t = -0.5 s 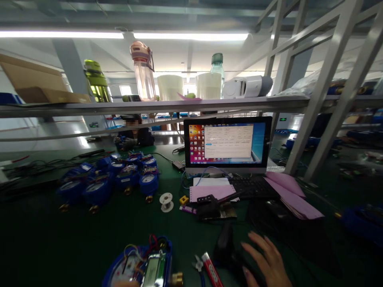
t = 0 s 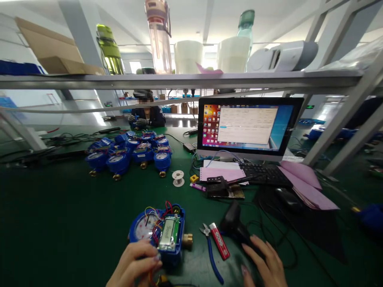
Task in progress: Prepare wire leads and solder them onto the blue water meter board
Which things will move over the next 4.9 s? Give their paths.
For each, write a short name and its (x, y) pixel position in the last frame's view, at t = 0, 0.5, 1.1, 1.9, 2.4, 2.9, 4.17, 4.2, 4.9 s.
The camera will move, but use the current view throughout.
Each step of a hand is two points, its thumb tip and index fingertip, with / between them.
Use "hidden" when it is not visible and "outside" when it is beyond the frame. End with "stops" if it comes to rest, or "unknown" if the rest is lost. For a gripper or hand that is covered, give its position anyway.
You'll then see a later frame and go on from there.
blue water meter: (159, 233) (155, 236) (157, 234) (161, 235) (162, 231) (162, 231) (164, 228) (165, 228) (177, 235)
yellow and green clip leads: (163, 281) outside (208, 248) hidden hidden hidden (224, 230) (226, 226) (229, 217)
red lighter: (219, 241) (219, 241) (219, 241) (219, 241) (219, 241) (219, 241) (219, 241) (219, 241) (214, 231)
left hand: (156, 268)/(158, 267) outside (147, 228)/(140, 224) (149, 223)/(150, 227) (153, 217)/(156, 219) (157, 214)/(160, 216) (154, 211)/(155, 203) (154, 210)/(156, 203) (171, 207)/(176, 204)
right hand: (250, 270)/(246, 246) outside (216, 244)/(215, 231) (165, 207)/(161, 211) (164, 205)/(164, 208) (166, 206)/(165, 208) (233, 236)/(234, 231) (235, 233)/(236, 229) (216, 246)/(220, 247)

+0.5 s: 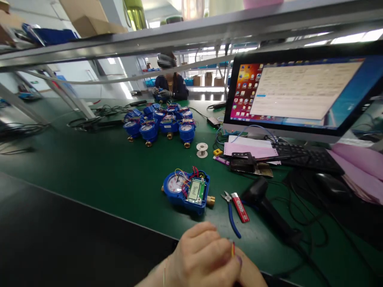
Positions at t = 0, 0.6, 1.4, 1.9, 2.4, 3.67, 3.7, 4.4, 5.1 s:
blue water meter: (187, 190) (187, 189) (190, 191) (190, 188) (190, 189) (191, 187) (191, 187) (203, 195) (214, 201)
yellow and green clip leads: (233, 250) (232, 209) hidden hidden hidden (248, 199) (250, 196) (256, 189) (256, 189)
red lighter: (240, 207) (240, 207) (240, 207) (240, 207) (240, 207) (240, 207) (240, 207) (236, 199) (269, 197)
left hand: (229, 255)/(236, 261) (178, 184)/(172, 180) (179, 180)/(180, 184) (182, 177)/(185, 179) (187, 174)/(188, 176) (183, 172)/(183, 167) (183, 172)/(183, 167) (198, 172)/(201, 170) (210, 174)/(217, 176)
right hand: (219, 278)/(210, 264) (239, 208)/(238, 199) (192, 171)/(189, 173) (191, 168)/(191, 171) (193, 170)/(192, 171) (255, 206)/(256, 203) (258, 204)/(259, 201) (237, 210)/(240, 212) (269, 184)/(257, 198)

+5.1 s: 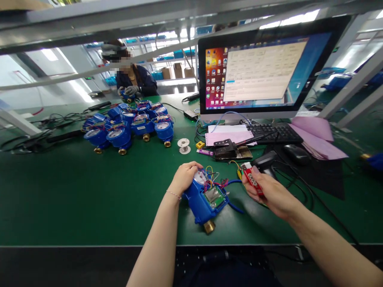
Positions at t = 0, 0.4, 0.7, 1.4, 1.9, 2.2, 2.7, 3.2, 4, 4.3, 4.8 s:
red lighter: (253, 180) (242, 169) (225, 168) (224, 174) (224, 176) (224, 176) (225, 175) (223, 175) (221, 175) stops
left hand: (196, 170)/(204, 170) (197, 165)/(203, 167) (208, 188)/(202, 174) (220, 206)/(200, 182) stops
right hand: (251, 168)/(244, 182) (236, 155)/(239, 175) (217, 157)/(227, 173) (214, 169)/(227, 177) (215, 170)/(224, 178) (216, 170)/(226, 179) (216, 171)/(227, 178) (213, 171)/(225, 178) (212, 173)/(226, 179) (212, 173)/(224, 178) (207, 167)/(217, 174)

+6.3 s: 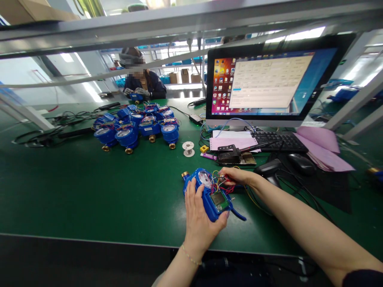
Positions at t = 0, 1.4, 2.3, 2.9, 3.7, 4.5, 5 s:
blue water meter: (209, 195) (209, 194) (209, 194) (210, 196) (193, 206) (189, 212) (189, 209)
red lighter: (227, 179) (228, 178) (223, 179) (235, 172) hidden (239, 193) (239, 193)
left hand: (222, 210)/(204, 185) (223, 209)/(204, 185) (223, 210)/(204, 185) (207, 198)/(201, 181) (174, 204)/(177, 195) (181, 192)/(178, 196) (165, 211)/(153, 173)
right hand: (218, 174)/(229, 182) (219, 174)/(229, 181) (213, 174)/(224, 180) (231, 160)/(230, 178) (208, 189)/(205, 178) (184, 192)/(182, 189) (206, 185)/(204, 171)

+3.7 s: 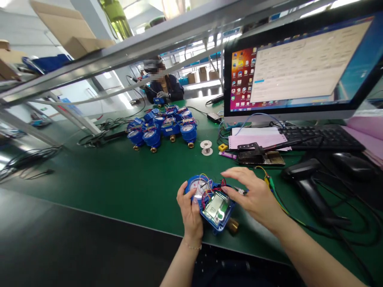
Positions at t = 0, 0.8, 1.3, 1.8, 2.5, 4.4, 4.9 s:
blue water meter: (211, 203) (206, 208) (206, 205) (207, 203) hidden (167, 138) (167, 138)
left hand: (193, 199)/(196, 191) (199, 189)/(196, 192) (184, 204)/(173, 169) (195, 217)/(192, 172) unknown
right hand: (225, 187)/(223, 177) (202, 189)/(199, 186) (223, 183)/(220, 169) (225, 255)/(222, 251) (201, 209)/(198, 198) outside outside

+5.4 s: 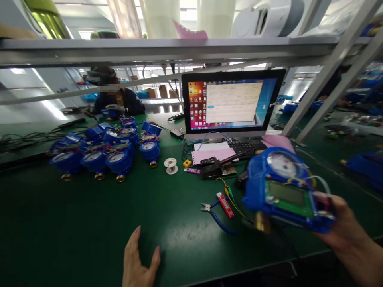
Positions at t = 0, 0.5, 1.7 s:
yellow and green clip leads: (229, 191) (229, 191) (215, 272)
blue water meter: (286, 191) (169, 235) (168, 223)
left hand: (155, 245)/(139, 226) (171, 265)/(139, 222) (197, 262)/(199, 256)
right hand: (313, 191)/(294, 201) (172, 205)/(177, 215) (216, 276)/outside

